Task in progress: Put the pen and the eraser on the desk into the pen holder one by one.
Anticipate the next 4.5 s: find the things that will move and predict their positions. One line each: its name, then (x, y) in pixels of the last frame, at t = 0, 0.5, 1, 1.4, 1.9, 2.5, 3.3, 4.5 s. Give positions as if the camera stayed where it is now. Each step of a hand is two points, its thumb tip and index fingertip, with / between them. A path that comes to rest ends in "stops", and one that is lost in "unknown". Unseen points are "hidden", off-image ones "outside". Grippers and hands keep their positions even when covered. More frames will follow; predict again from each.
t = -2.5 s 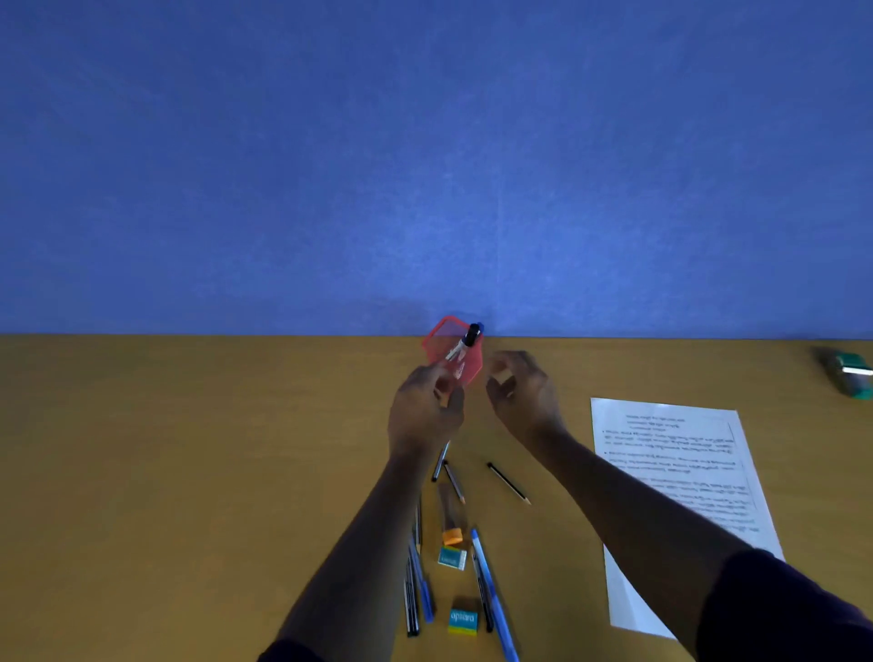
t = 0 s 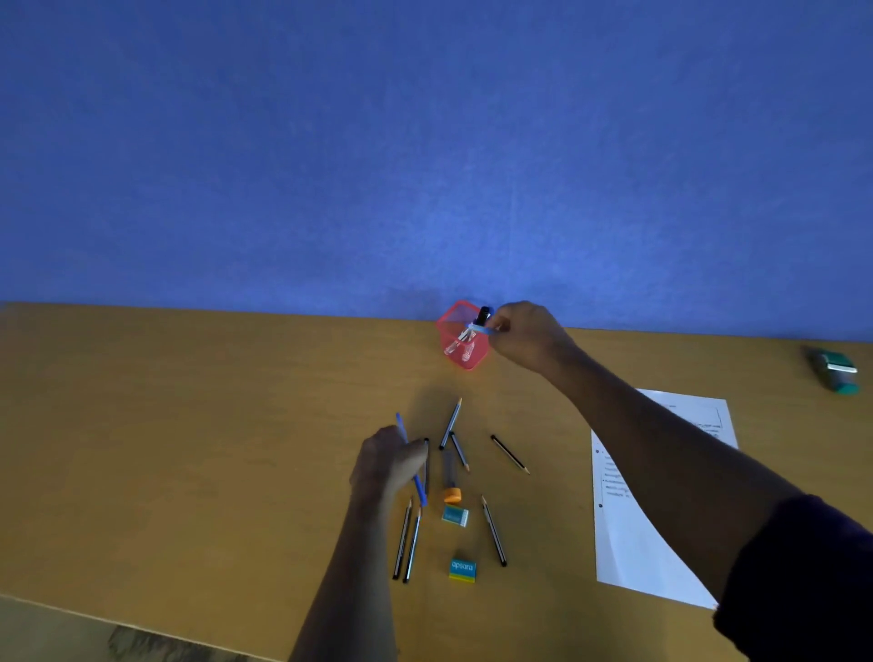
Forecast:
red mesh pen holder: (464, 336) (464, 336) (464, 336) (464, 336) (464, 336) (482, 329) (473, 327) (470, 327)
light blue pen: (480, 329) (479, 300) (480, 304) (487, 297) hidden hidden (488, 306) (488, 306)
dark blue pen: hidden (454, 306) (471, 311) (477, 312) (473, 314) (479, 319) stops
striped black and silver pencil: (450, 423) (450, 423) (450, 423) (450, 423) (450, 423) (450, 423) (450, 423) (461, 407)
right hand: (493, 334)/(491, 337) (478, 303)/(479, 299) (475, 307)/(475, 302) (487, 314)/(479, 294) (489, 315)/(488, 305) (491, 317)/(489, 309) (495, 332)/(499, 305) (502, 454)/(510, 432)

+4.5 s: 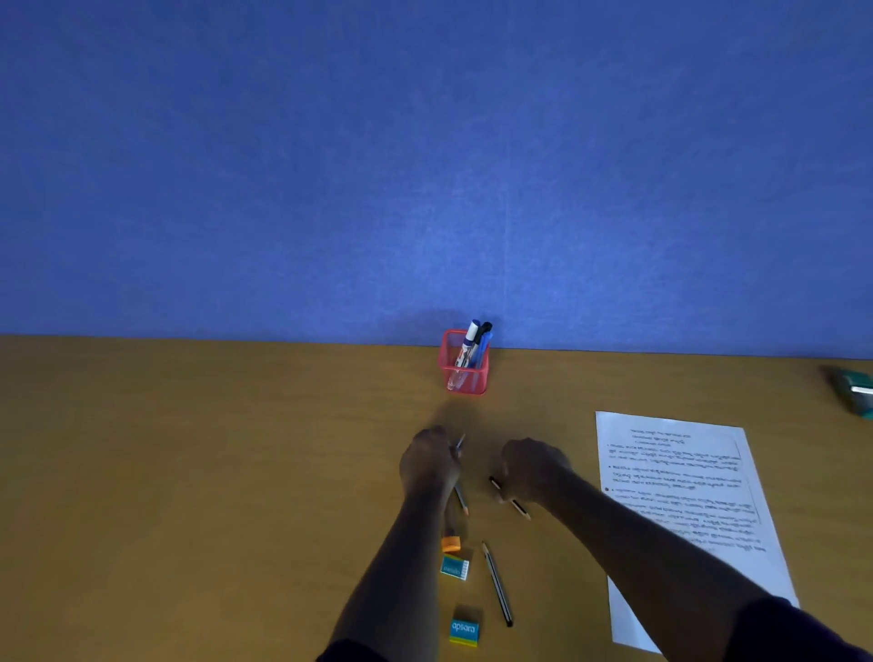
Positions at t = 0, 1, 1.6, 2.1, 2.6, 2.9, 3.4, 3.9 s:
striped black and silver pencil: (458, 444) (457, 350) hidden hidden hidden hidden hidden hidden
short black pencil: (510, 498) (470, 354) hidden hidden hidden hidden hidden hidden
short striped pencil: (461, 498) (461, 498) (461, 498) (459, 494) (458, 418) (468, 349) (460, 360) hidden
dark striped pencil: (422, 515) (422, 515) (422, 515) (422, 515) (424, 474) (434, 378) (437, 356) (460, 360)
left hand: (458, 446)/(444, 443) (454, 349)/(460, 345) (459, 352)/(458, 359) (438, 482)/(416, 486) (433, 440)/(426, 446) (430, 382)/(439, 395) (443, 353)/(440, 357) (453, 358)/(463, 348)
right hand: (503, 497)/(511, 470) (468, 366)/(462, 352) (475, 378)/(475, 372) (454, 482)/(464, 469) (455, 415)/(459, 409) (474, 339)/(474, 337) (468, 363)/(450, 355) (480, 374)/(469, 364)

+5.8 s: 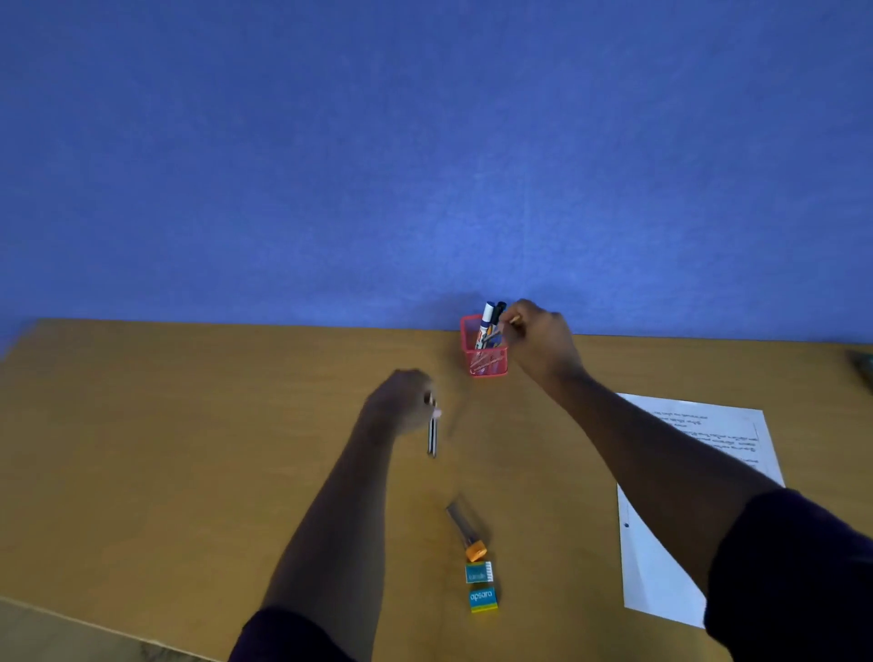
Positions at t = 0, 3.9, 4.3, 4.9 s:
clear tube with orange cap: (468, 535) (502, 491) (496, 425) (488, 325)
teal and white eraser: (479, 572) hidden hidden (460, 451)
teal and yellow eraser: (483, 598) hidden hidden (466, 462)
right hand: (511, 326)/(506, 327) (481, 462)/(490, 441) (469, 399)/(468, 377) (488, 326)/(482, 316)

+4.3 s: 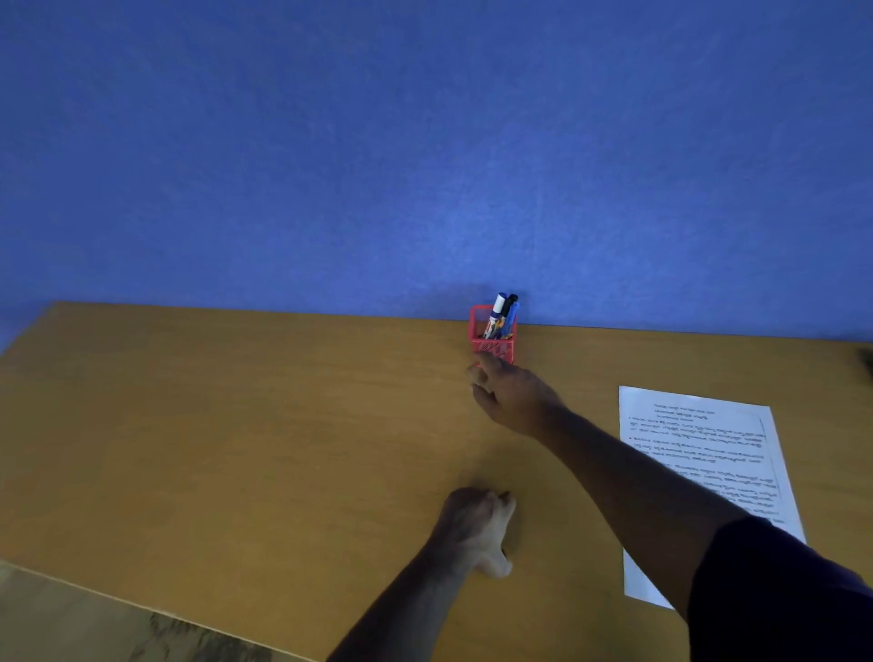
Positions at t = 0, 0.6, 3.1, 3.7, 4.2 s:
clear tube with orange cap: (502, 414) (496, 315) (495, 338) stops
teal and white eraser: hidden (468, 440) (485, 371) hidden hidden
teal and yellow eraser: hidden (470, 448) (473, 366) (480, 329) (480, 333)
right hand: (476, 388)/(475, 366) (497, 316)/(491, 306) (505, 363)/(503, 336) (509, 371)/(503, 332) (498, 376)/(503, 328)

